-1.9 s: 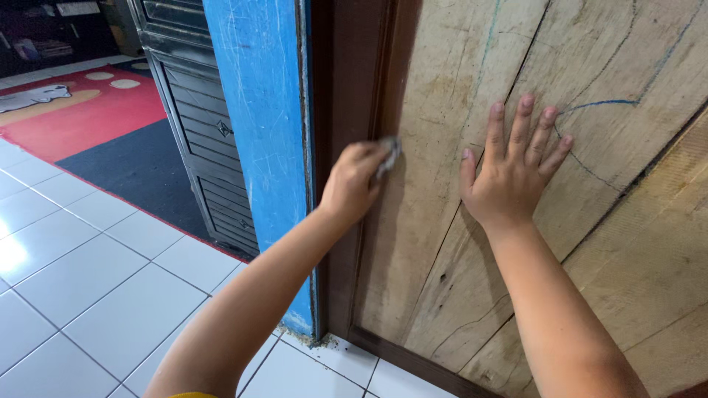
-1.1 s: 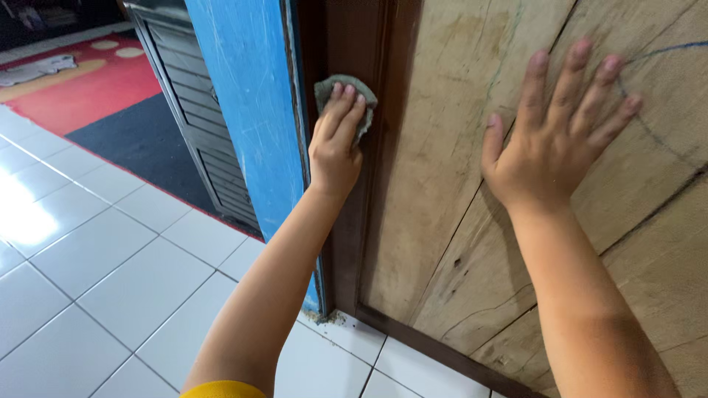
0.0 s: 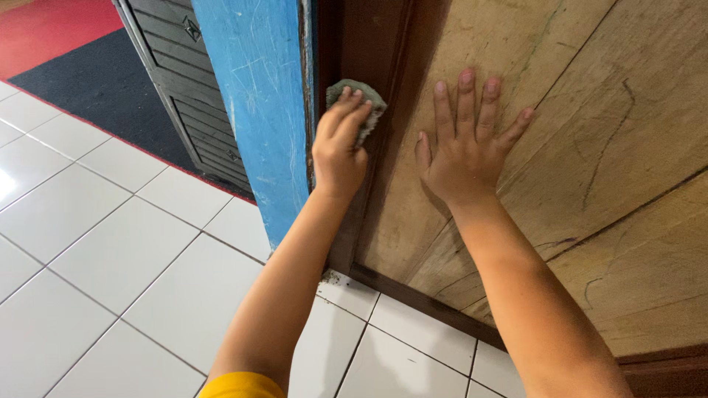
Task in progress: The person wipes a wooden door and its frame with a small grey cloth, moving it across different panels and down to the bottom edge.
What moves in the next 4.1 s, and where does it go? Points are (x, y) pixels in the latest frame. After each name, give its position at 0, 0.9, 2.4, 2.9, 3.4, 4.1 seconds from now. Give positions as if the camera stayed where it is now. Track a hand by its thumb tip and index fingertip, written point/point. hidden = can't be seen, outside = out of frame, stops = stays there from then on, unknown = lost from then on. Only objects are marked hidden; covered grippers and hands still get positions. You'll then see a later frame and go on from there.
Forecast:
small grey cloth: (358, 104) (350, 177) (365, 150) (370, 208) (394, 153) (397, 170)
left hand: (344, 139)/(364, 100) (343, 192)/(342, 159) (362, 175)/(369, 146) (365, 221)/(368, 200) (399, 173)/(392, 148) (389, 183)/(395, 158)
right hand: (424, 133)/(444, 90) (432, 141)/(449, 88) (424, 132)/(444, 80) (430, 136)/(440, 83) (434, 133)/(436, 84) (468, 179)/(481, 140)

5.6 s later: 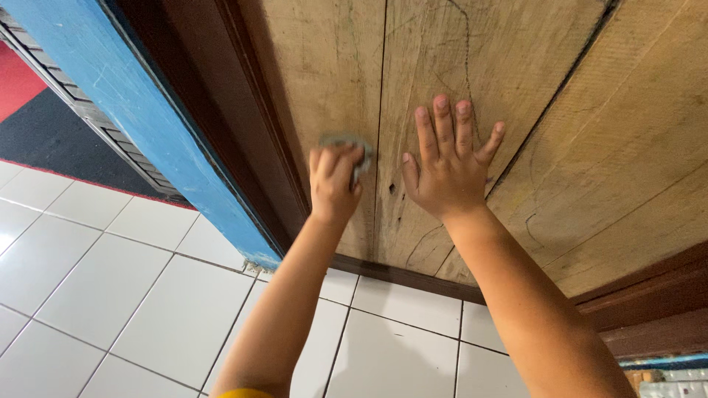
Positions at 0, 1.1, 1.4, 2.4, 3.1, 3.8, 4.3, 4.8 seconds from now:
small grey cloth: (348, 154) (332, 109) (412, 81) (444, 133) (439, 174) (418, 230) (586, 100) (488, 202)
left hand: (352, 174)/(360, 150) (341, 114)/(330, 90) (418, 97)/(427, 68) (430, 137)/(450, 118) (425, 191)/(449, 168) (405, 244)/(430, 226) (551, 123)/(598, 102) (483, 210)/(509, 202)
right hand: (407, 151)/(424, 109) (506, 165)/(552, 126) (505, 166)/(555, 128) (507, 185)/(551, 147) (501, 190)/(541, 150) (500, 202)/(539, 160) (518, 238)/(569, 203) (524, 255)/(556, 218)

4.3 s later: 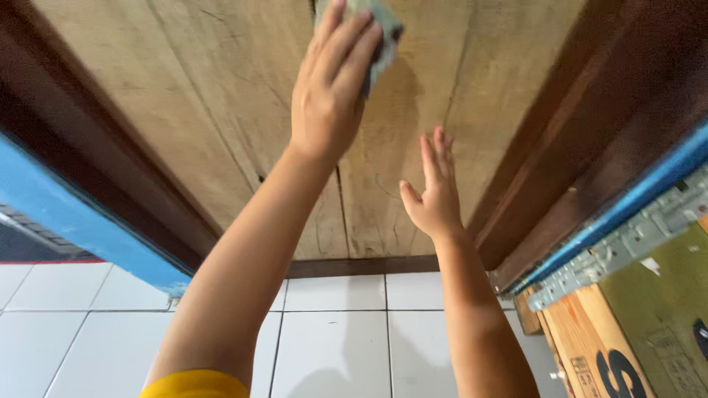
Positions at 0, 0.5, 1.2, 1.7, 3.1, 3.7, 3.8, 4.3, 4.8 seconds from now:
small grey cloth: (367, 31) (367, 156) (425, 129) (475, 103) (538, 176) (501, 215) (498, 217) (524, 204) (557, 176)
left hand: (356, 61)/(372, 29) (367, 166)/(383, 151) (414, 150)/(436, 133) (479, 134)/(503, 109) (519, 183)/(525, 152) (464, 175)/(475, 167) (459, 181)/(469, 175) (458, 193)/(470, 194) (460, 210)/(470, 213)
right hand: (403, 181)/(425, 135) (412, 194)/(421, 151) (474, 185)/(485, 153) (487, 192)/(501, 162) (516, 188)/(530, 180) (491, 219)/(512, 211) (483, 215)/(509, 212) (505, 213)/(527, 201) (533, 194)/(563, 172)

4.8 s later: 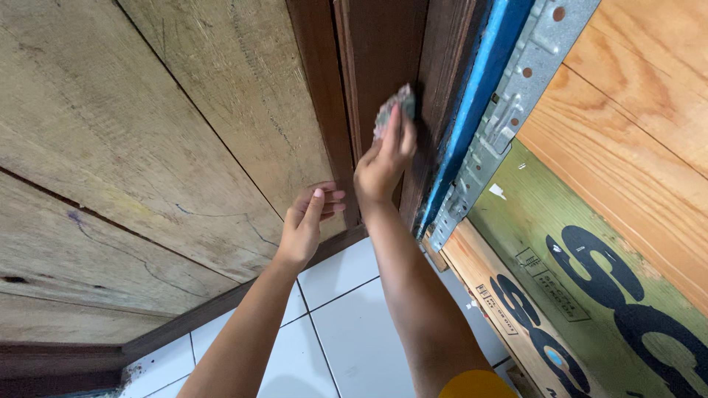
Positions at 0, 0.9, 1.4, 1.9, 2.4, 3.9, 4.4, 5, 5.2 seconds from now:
small grey cloth: (395, 112) (366, 151) (357, 154) (369, 204) (384, 161) (340, 175) (329, 219) (322, 231) (294, 247)
left hand: (318, 190)/(334, 186) (303, 220)/(318, 219) (305, 219)/(321, 219) (298, 222)/(314, 222) (296, 225)/(310, 221) (281, 246)/(293, 242) (268, 256)/(279, 254) (244, 283)/(254, 279) (241, 281)/(250, 277)
right hand: (384, 139)/(396, 106) (358, 168)/(360, 151) (353, 170)/(355, 155) (367, 204)/(375, 192) (376, 171)/(385, 156) (338, 189)/(340, 168) (329, 217)/(333, 210) (325, 231)/(324, 230) (297, 248)/(297, 246)

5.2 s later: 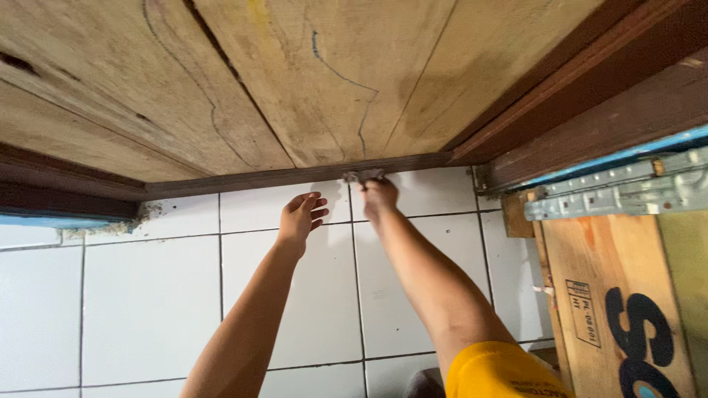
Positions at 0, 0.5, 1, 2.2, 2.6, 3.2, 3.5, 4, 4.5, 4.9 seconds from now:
small grey cloth: (364, 177) (355, 176) (375, 175) (167, 180) (229, 183) (338, 186) (362, 168) (283, 175) (230, 180) (200, 179)
left hand: (312, 196)/(320, 195) (302, 199)/(311, 199) (252, 216)/(259, 214) (183, 232)/(190, 229) (200, 215)/(206, 214) (249, 209)/(255, 209) (255, 215)/(262, 213) (236, 221)/(242, 221) (221, 220)/(225, 218) (211, 220)/(216, 218)
right hand: (367, 180)/(368, 177) (362, 185)/(363, 182) (372, 173)/(385, 171) (173, 184)/(174, 175) (228, 184)/(231, 178) (343, 196)/(339, 184) (371, 181)/(363, 164) (284, 189)/(272, 177) (232, 197)/(219, 183) (197, 199)/(186, 182)

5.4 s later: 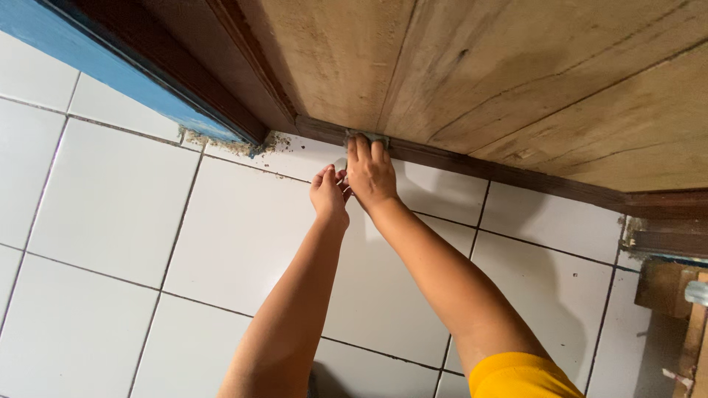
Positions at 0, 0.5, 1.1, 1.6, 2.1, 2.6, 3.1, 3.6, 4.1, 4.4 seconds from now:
small grey cloth: (367, 139) (408, 150) (450, 166) (470, 174) (522, 189) (559, 203) (515, 181) (478, 185) (437, 163) (388, 152)
left hand: (331, 169)/(333, 168) (347, 166)/(349, 167) (371, 171)/(374, 170) (393, 176)/(395, 175) (397, 181)/(400, 181) (385, 179)/(390, 180) (376, 181)/(381, 182) (367, 179)/(373, 180) (337, 181)/(343, 181) (320, 183)/(325, 183)
right hand: (353, 168)/(354, 139) (397, 171)/(395, 149) (438, 181)/(438, 161) (456, 188)/(455, 171) (509, 197)/(507, 184) (555, 211)/(558, 195) (512, 184)/(525, 175) (483, 190)/(490, 181) (430, 162)/(442, 154) (381, 154)/(390, 148)

